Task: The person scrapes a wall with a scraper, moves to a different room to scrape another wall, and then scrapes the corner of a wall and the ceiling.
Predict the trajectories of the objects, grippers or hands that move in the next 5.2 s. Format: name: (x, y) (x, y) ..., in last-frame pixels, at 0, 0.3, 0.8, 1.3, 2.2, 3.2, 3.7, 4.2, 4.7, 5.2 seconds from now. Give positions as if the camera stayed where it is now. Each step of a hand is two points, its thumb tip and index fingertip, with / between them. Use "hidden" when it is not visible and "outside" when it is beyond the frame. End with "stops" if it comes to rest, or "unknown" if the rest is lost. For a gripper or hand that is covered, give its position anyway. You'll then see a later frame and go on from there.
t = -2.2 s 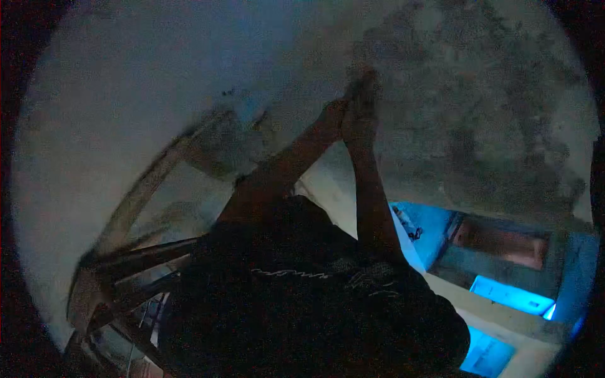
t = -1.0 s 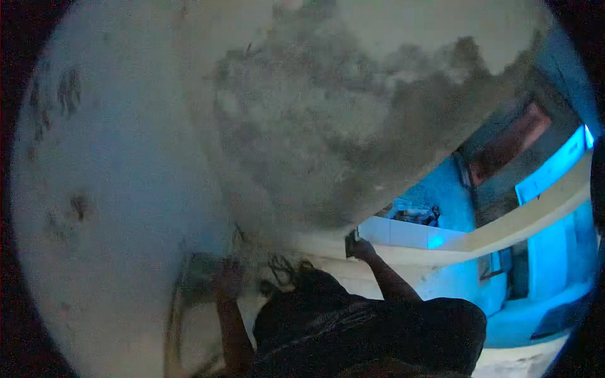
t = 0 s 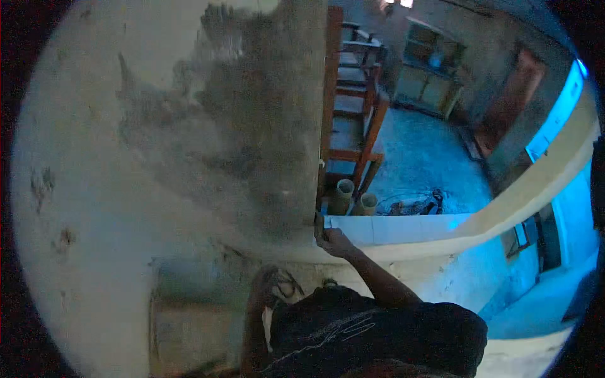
flat rectangular metal scraper: (320, 227) (305, 250) (310, 264) (351, 167) (318, 184) (321, 176) (328, 156) (326, 175) (321, 178) (325, 165)
left hand: (273, 272)/(271, 263) (314, 261)/(293, 244) (323, 259)/(291, 248) (342, 257)/(313, 240) (324, 259)/(315, 250) (334, 252)/(332, 245) (332, 256)/(327, 248) (335, 253)/(331, 246) (331, 207)/(312, 189) (319, 152)/(309, 124)
right hand: (316, 239)/(323, 240) (312, 263)/(318, 261) (319, 272)/(312, 263) (357, 168)/(352, 145) (328, 195)/(324, 177) (320, 179)/(323, 161) (324, 167)/(327, 153) (325, 179)/(329, 161) (320, 183)/(323, 167) (324, 170)/(323, 158)

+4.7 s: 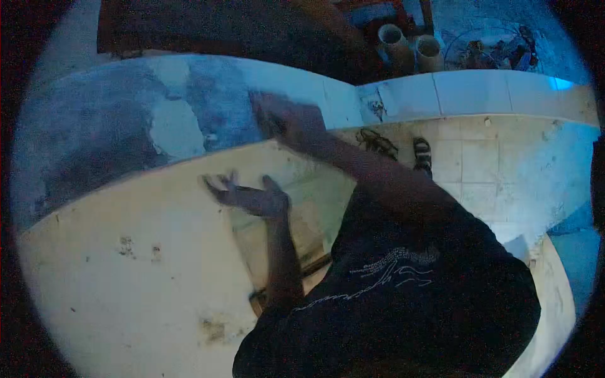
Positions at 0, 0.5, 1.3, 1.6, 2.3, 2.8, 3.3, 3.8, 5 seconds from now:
flat rectangular metal scraper: (262, 113) (260, 91) (268, 99) (325, 80) (338, 140) (316, 209) (292, 254) (293, 236) (240, 180)
left hand: (264, 173)/(229, 169) (206, 126)/(152, 153) (195, 167)/(147, 176) (330, 168)/(319, 160) (366, 187)/(349, 182) (323, 208)/(317, 195) (296, 250)/(282, 245) (291, 237)/(285, 230) (244, 192)/(234, 183)
right hand: (264, 121)/(256, 98) (260, 101)/(253, 83) (273, 92)/(263, 79) (329, 75)/(315, 77) (345, 127)/(340, 130) (312, 216)/(301, 216) (301, 256)/(294, 249) (304, 237)/(304, 228) (246, 187)/(240, 174)

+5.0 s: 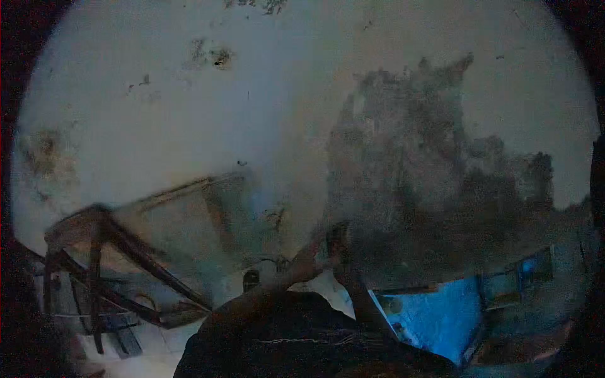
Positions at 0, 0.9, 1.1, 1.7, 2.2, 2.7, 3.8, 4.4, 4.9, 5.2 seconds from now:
flat rectangular metal scraper: (336, 241) (428, 109) (432, 109) (315, 233) (297, 214) (329, 249) (279, 331) (225, 369) (240, 355) (259, 327)
left hand: (337, 258)/(322, 226) (403, 157)/(409, 94) (409, 157)/(416, 99) (323, 241)/(319, 212) (311, 229)/(301, 200) (345, 260)/(322, 232) (299, 340)/(259, 323) (238, 374)/(208, 362) (256, 362)/(231, 352) (270, 340)/(247, 322)
right hand: (329, 249)/(333, 233) (401, 112)/(422, 107) (405, 112)/(427, 106) (305, 251)/(308, 236) (297, 240)/(297, 238) (333, 267)/(336, 267) (290, 342)/(283, 330) (239, 370)/(241, 360) (251, 357)/(241, 348) (264, 332)/(261, 321)

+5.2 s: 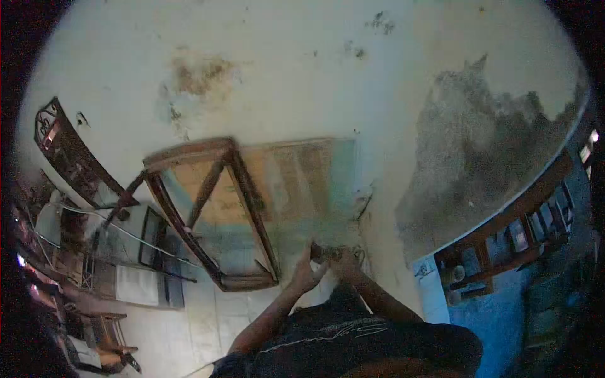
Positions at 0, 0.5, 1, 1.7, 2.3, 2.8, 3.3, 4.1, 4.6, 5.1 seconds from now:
flat rectangular metal scraper: (320, 253) (366, 116) (340, 47) (334, 47) (349, 47) (348, 46) (338, 51) (344, 52) (337, 73) (334, 184)
left hand: (327, 263)/(313, 240) (340, 194)/(327, 179) (318, 199)/(311, 195) (324, 184)/(320, 180) (329, 192)/(324, 188) (331, 189)/(326, 187) (332, 197)/(327, 194) (338, 187)/(333, 185) (337, 187)/(331, 185) (344, 179)/(319, 176)
right hand: (322, 262)/(322, 255) (369, 121)/(368, 120) (341, 49)/(347, 45) (334, 50)/(339, 47) (340, 52)/(342, 49) (346, 48)/(344, 47) (335, 53)/(339, 46) (344, 52)/(346, 47) (339, 81)/(342, 79) (345, 188)/(338, 187)

